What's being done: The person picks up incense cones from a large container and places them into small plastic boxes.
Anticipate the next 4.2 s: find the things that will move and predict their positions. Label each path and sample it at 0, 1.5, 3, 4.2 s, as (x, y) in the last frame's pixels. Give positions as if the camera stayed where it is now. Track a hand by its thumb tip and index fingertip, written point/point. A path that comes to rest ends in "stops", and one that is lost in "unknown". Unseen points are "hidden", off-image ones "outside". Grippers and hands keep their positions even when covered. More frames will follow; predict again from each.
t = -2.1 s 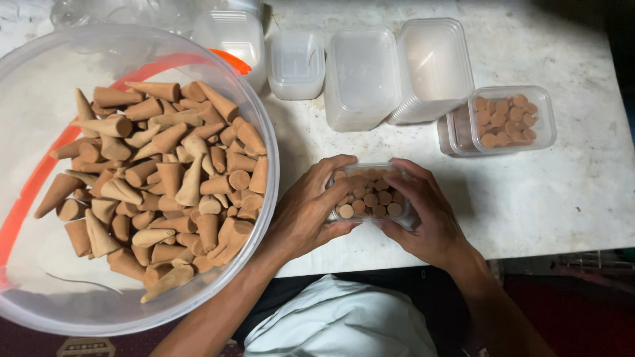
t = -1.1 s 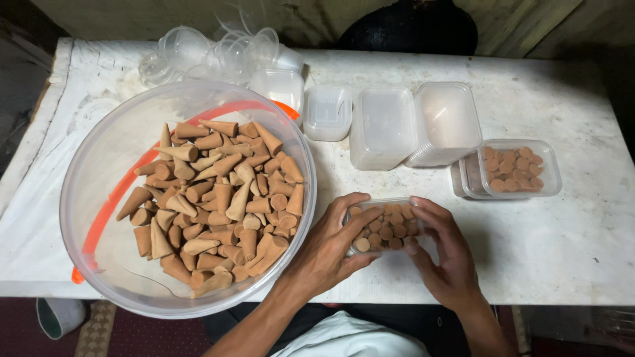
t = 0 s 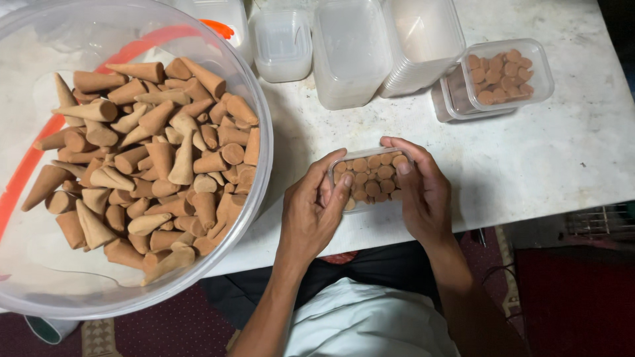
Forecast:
small clear plastic box of incense cones: (370, 178) (369, 165) (388, 182) (394, 196)
left hand: (347, 180)/(343, 151) (355, 197)/(348, 186) (368, 183)/(392, 161) (386, 185)/(388, 164)
right hand: (403, 164)/(392, 138) (378, 180)/(371, 177) (390, 228)/(407, 180) (411, 227)/(421, 180)

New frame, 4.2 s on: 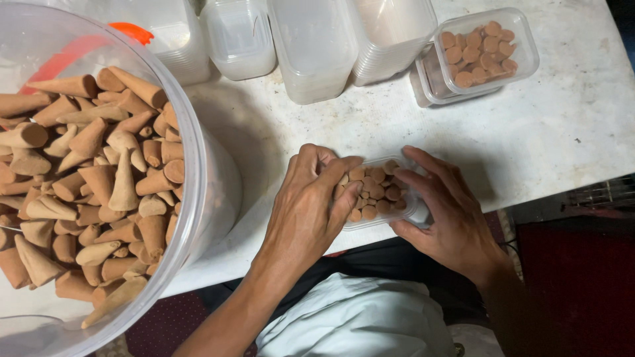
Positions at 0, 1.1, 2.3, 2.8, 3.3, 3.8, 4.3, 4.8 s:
small clear plastic box of incense cones: (373, 192) (365, 192) (346, 198) stops
left hand: (357, 185)/(359, 161) (384, 243)/(370, 176) outside outside outside outside outside outside
right hand: (394, 223)/(398, 175) (393, 231)/(394, 167) (88, 208)/(11, 201) (13, 160)/(43, 166) (54, 131)/(68, 158) (39, 134)/outside (33, 150)/(33, 148) (85, 157)/(96, 156)

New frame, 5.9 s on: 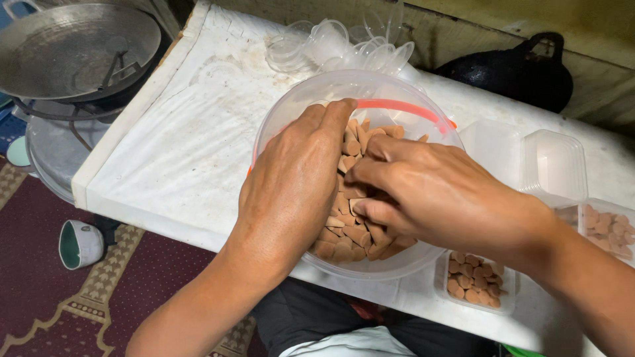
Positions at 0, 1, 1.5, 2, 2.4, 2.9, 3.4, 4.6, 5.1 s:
brown incense cone: hidden hidden hidden hidden hidden hidden hidden (386, 174) (581, 226)
left hand: (330, 152)/(348, 109) (329, 152)/(352, 109) (321, 145)/(347, 94) (331, 135)/(363, 98) (334, 149)/(338, 154) (334, 149)/(346, 153) (347, 158)/(355, 138) (368, 145)/(374, 142) (526, 241)/(624, 233)
right hand: (358, 206)/(356, 186) (401, 205)/(400, 205) (381, 157)/(340, 138) (407, 183)/(379, 195) (404, 185)/(370, 198) (421, 159)/(398, 172) (389, 187)/(389, 200) (409, 175)/(392, 160) (574, 227)/(580, 219)

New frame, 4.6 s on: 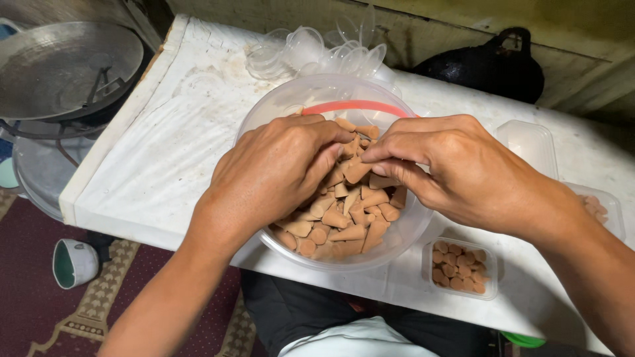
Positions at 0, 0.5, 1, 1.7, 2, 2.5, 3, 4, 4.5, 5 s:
brown incense cone: (358, 171) (534, 207) (535, 275) (522, 276) (504, 270) (496, 273) (487, 275) (491, 280) (488, 283) (497, 285)
left hand: (339, 144)/(347, 141) (484, 223)/(565, 209) (496, 252)/(501, 234) (481, 294)/(481, 260) (482, 292)/(482, 281) (481, 294)/(477, 280) (479, 293)/(480, 279) (478, 296)/(475, 248) stops
right hand: (378, 170)/(363, 157) (532, 209)/(537, 200) (555, 281)/(558, 280) (538, 286)/(541, 281) (510, 285)/(529, 285) (509, 296)/(497, 276) (498, 295)/(491, 275) (496, 291)/(489, 275) (488, 294)/(494, 288) (512, 299)/(512, 284)

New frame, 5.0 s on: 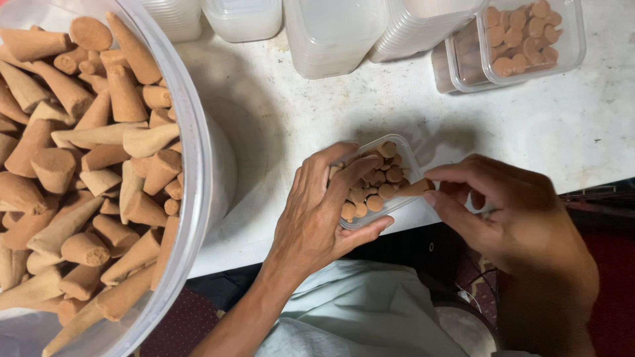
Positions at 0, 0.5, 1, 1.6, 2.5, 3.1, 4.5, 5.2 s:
brown incense cone: (416, 188) (409, 165) (416, 174) (411, 174) hidden hidden hidden hidden
left hand: (391, 218)/(373, 161) (392, 217)/(393, 201) (396, 220)/(383, 167) (394, 224)/(367, 151) (398, 228)/(377, 152) (391, 223)/(379, 158) (376, 178)/(366, 127) (372, 174)/(378, 141)
right hand: (435, 201)/(433, 180) (417, 180)/(418, 159) (424, 184)/(414, 168) (419, 184)/(405, 162) (391, 188)/(400, 177) (393, 184)/(399, 177) (397, 168)/(394, 127) (402, 167)/(394, 131)

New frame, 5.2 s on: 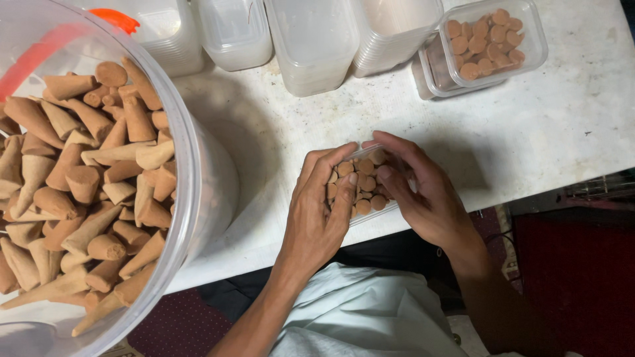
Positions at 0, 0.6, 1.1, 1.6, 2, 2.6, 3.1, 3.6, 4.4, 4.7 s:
small clear plastic box of incense cones: (360, 183) (362, 183) (367, 186) (362, 176) (355, 200) (341, 193) (340, 188) (353, 176) (337, 180) (334, 179)
left hand: (350, 176)/(357, 146) (375, 195)/(354, 145) (362, 196)/(351, 147) (367, 209)/(361, 158) (363, 230)/(356, 183) (346, 221)/(331, 178) (323, 195)/(313, 136) (343, 212)/(308, 128) (316, 161)/(313, 140) (332, 175)/(317, 148)
right hand: (383, 169)/(375, 138) (382, 169)/(376, 138) (402, 180)/(394, 139) (374, 209)/(387, 156) (365, 226)/(373, 176) (368, 220)/(375, 142) (396, 196)/(366, 136) (366, 209)/(370, 135) (346, 229)/(372, 123) (352, 170)/(358, 110)

